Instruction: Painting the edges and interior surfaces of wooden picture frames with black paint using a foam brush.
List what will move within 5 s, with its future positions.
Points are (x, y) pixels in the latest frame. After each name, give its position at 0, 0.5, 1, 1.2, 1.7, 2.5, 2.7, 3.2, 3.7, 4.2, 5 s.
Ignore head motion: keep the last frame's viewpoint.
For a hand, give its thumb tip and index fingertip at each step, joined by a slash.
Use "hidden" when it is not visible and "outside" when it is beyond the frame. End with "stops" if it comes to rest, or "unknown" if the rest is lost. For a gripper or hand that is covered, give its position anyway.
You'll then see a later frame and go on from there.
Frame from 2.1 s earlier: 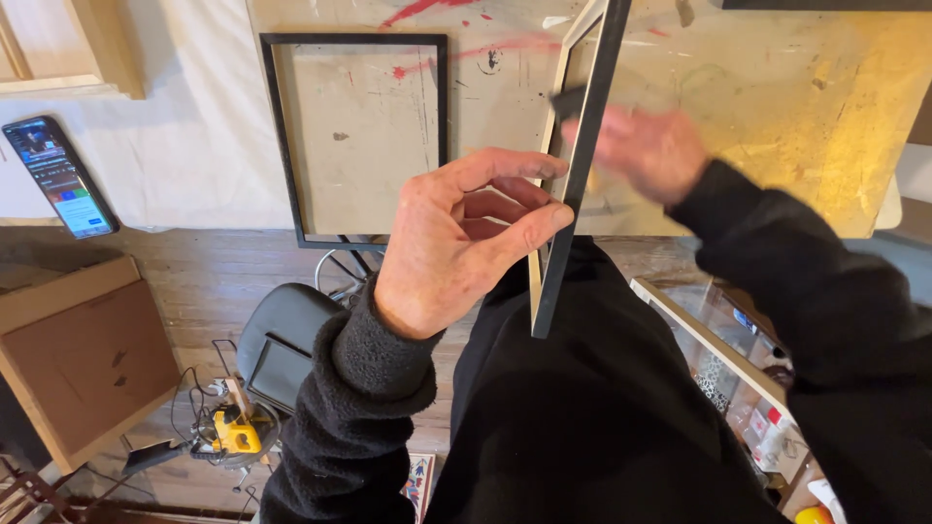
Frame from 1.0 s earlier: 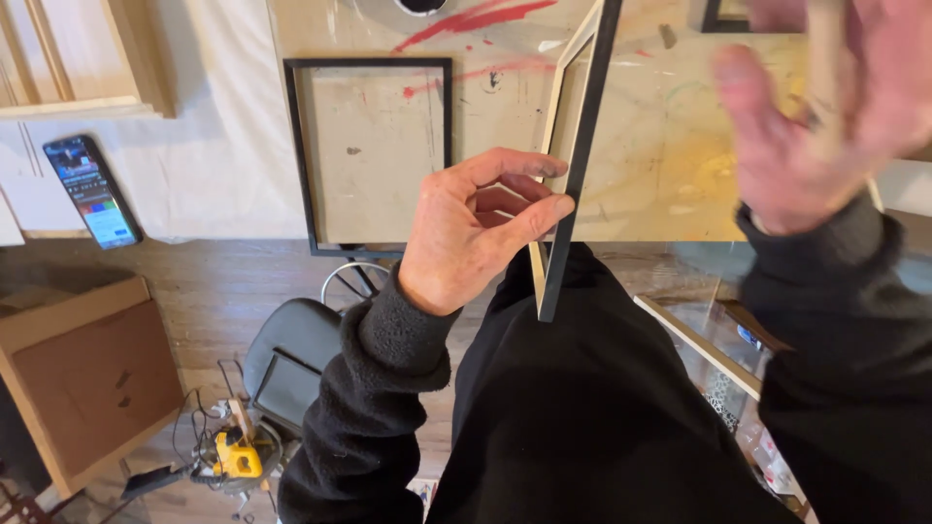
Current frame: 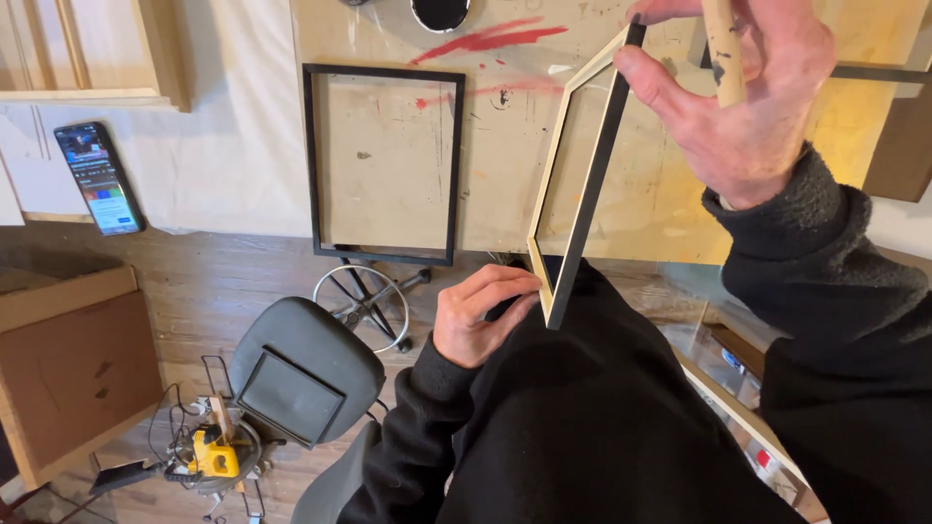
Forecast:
partly black-painted wooden picture frame: (582, 172) (623, 177) (648, 178) (648, 178) (659, 167) (602, 163) (558, 166) (553, 182) (540, 184) (537, 180) (548, 181)
foam brush with wooden handle: (722, 41) outside outside outside outside outside outside (634, 269) (584, 276) (573, 264) (605, 141)
left hand: (534, 298)/(534, 279) (585, 313)/(589, 296) (627, 317)/(626, 299) (626, 315)/(625, 298) (625, 308)/(625, 290) (565, 302)/(568, 284) (535, 299)/(534, 284) (526, 308)/(524, 293) stops
right hand: (640, 66)/(677, 25) outside outside outside outside outside outside (610, 299)/(610, 264) (559, 303)/(562, 272) (558, 302)/(552, 269) (589, 163)/(590, 131)

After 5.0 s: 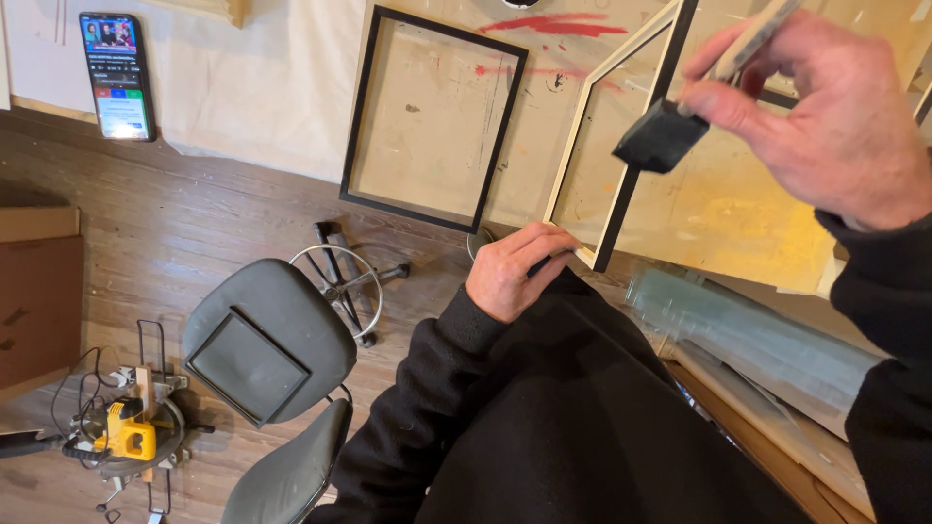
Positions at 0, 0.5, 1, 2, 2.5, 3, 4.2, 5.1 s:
partly black-painted wooden picture frame: (615, 138) (619, 144) (622, 150) (628, 141) (620, 145) (648, 111) (616, 100) (595, 109)
foam brush with wooden handle: (711, 84) (726, 17) (779, 13) (735, 149) (850, 90) outside (734, 15) (713, 145)
left hand: (569, 259)/(572, 243) (569, 262)/(574, 245) (570, 265)/(575, 249) (575, 263)/(580, 246) (569, 261)/(576, 246) (637, 122)/(637, 102) (621, 55)/(624, 44) (561, 256)/(566, 239)
right hand: (690, 104)/(695, 75) outside (809, 106)/(806, 87) (707, 177)/(710, 153) unknown

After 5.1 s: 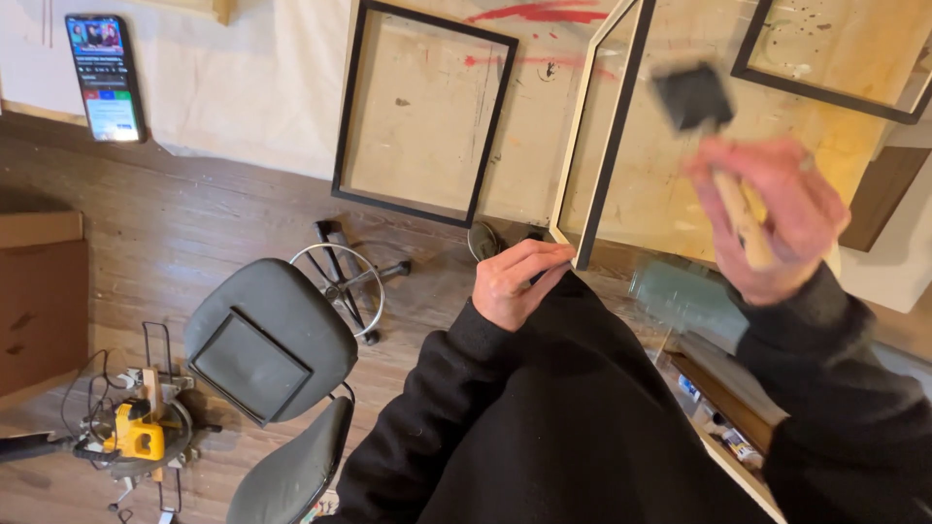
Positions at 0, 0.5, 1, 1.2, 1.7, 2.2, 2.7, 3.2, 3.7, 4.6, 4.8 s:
partly black-painted wooden picture frame: (600, 124) (597, 132) (590, 141) (589, 148) (589, 148) (589, 149) (599, 143) (603, 131) stops
foam brush with wooden handle: (717, 163) (630, 259) (634, 281) (620, 348) (638, 326) (690, 264) (683, 135) (699, 106) outside outside outside
right hand: (701, 168)/(719, 144) (624, 283)/(621, 255) (629, 303)/(628, 275) (639, 359)/(614, 333) (637, 347)/(623, 317) (681, 278)/(677, 259) (688, 129)/(680, 124) (708, 107)/(704, 101) outside outside outside

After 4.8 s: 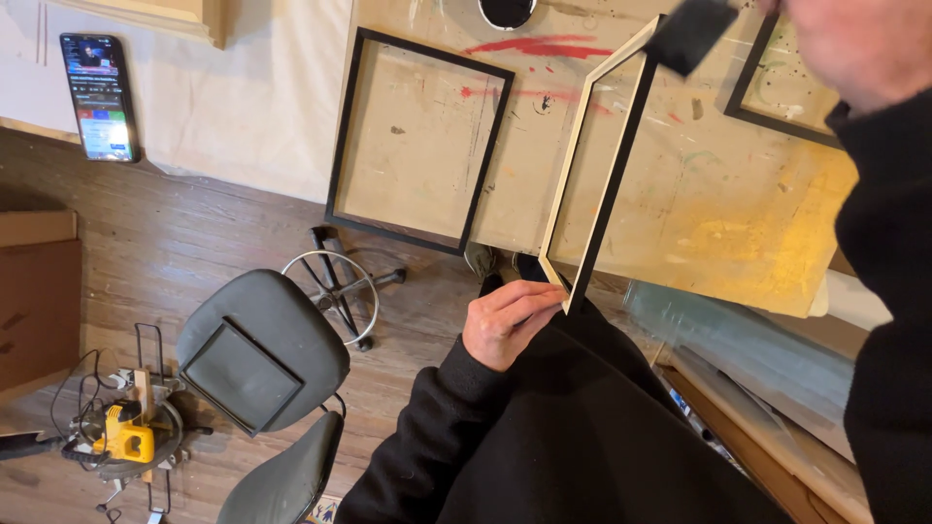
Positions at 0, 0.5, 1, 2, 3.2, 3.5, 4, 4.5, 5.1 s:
partly black-painted wooden picture frame: (599, 164) (598, 171) (603, 169) (613, 180) (229, 382) (217, 396) (200, 361) (254, 323) (179, 291)
foam brush with wooden handle: (702, 26) (706, 82) (643, 303) (713, 420) (329, 350) (302, 371) (244, 347) (257, 331) outside
left hand: (553, 308)/(559, 293) (560, 310)/(564, 295) (565, 309)/(569, 293) (581, 309)/(585, 296) (159, 386)/(145, 357) (160, 392)/(147, 365) (353, 388)/(317, 391) (354, 379)/(326, 381) (312, 344)/(270, 340)
right hand: (759, 30)/(771, 17) (689, 103)/(703, 70) (643, 331)/(638, 296) (732, 454)/(696, 415) (339, 403)/(311, 390) (322, 420)/(283, 412) (279, 406)/(226, 371) (291, 399)/(231, 341) outside

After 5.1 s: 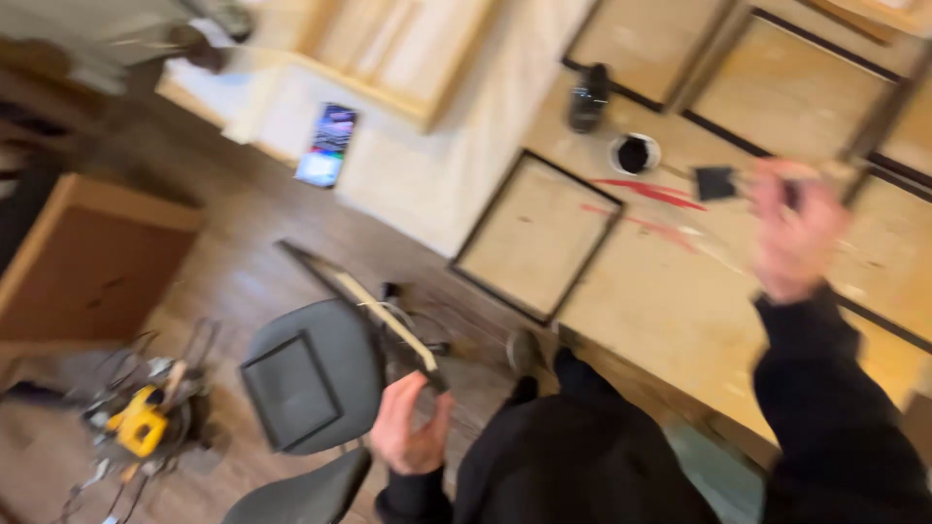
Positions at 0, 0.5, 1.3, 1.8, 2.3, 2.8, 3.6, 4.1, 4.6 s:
partly black-painted wooden picture frame: (364, 313) (416, 308) (423, 311) (421, 310) (450, 298) (463, 298) (466, 316) (476, 327) (473, 335)
foam brush with wooden handle: (746, 185) (681, 124) (685, 131) (685, 145) (737, 174) (584, 311) (554, 329) (542, 235) (527, 137)
left hand: (445, 391)/(424, 377) (504, 385)/(491, 374) (513, 383)/(502, 370) (510, 383)/(498, 371) (509, 384)/(499, 373) (488, 412)/(482, 400) (484, 437)/(476, 427) (487, 449)/(482, 441) (483, 457)/(480, 449)
right hand: (770, 182)/(765, 184) (680, 117)/(682, 117) (688, 120)/(688, 122) (688, 133)/(689, 137) (761, 157)/(754, 168) (574, 329)/(560, 327) (541, 360)/(535, 345) (538, 221)/(543, 217) (583, 109)/(576, 134)

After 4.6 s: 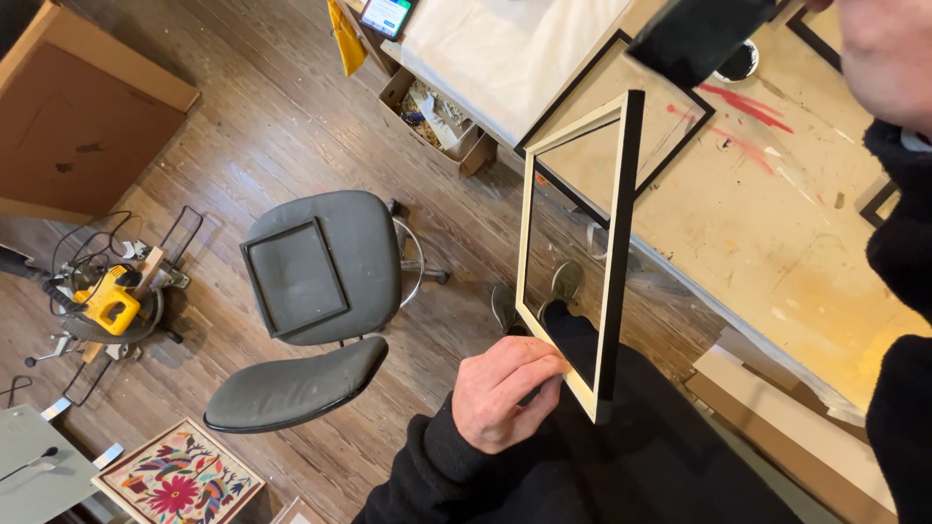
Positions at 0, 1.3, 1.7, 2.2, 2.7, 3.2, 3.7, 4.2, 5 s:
partly black-painted wooden picture frame: (580, 245) (570, 193) (562, 176) (558, 178) (557, 167) (531, 180) (531, 185) (533, 187) (541, 197)
foam brush with wooden handle: (714, 29) (693, 322) (685, 404) (704, 368) (830, 308) (699, 229) (655, 205) (647, 204) (698, 212)
left hand: (555, 373)/(562, 361) (569, 327)/(570, 309) (566, 319)/(567, 300) (568, 321)/(567, 305) (564, 316)/(561, 295) (550, 213)/(540, 190) (538, 182)/(527, 158) (530, 176)/(523, 153) (561, 247)/(547, 210)
right hand: outside/(778, 35) (679, 354)/(666, 312) (683, 438)/(676, 404) (696, 389)/(680, 360) (874, 375)/(860, 379) (618, 294)/(692, 231) (588, 269)/(644, 205) (586, 264)/(638, 201) (666, 238)/(692, 205)

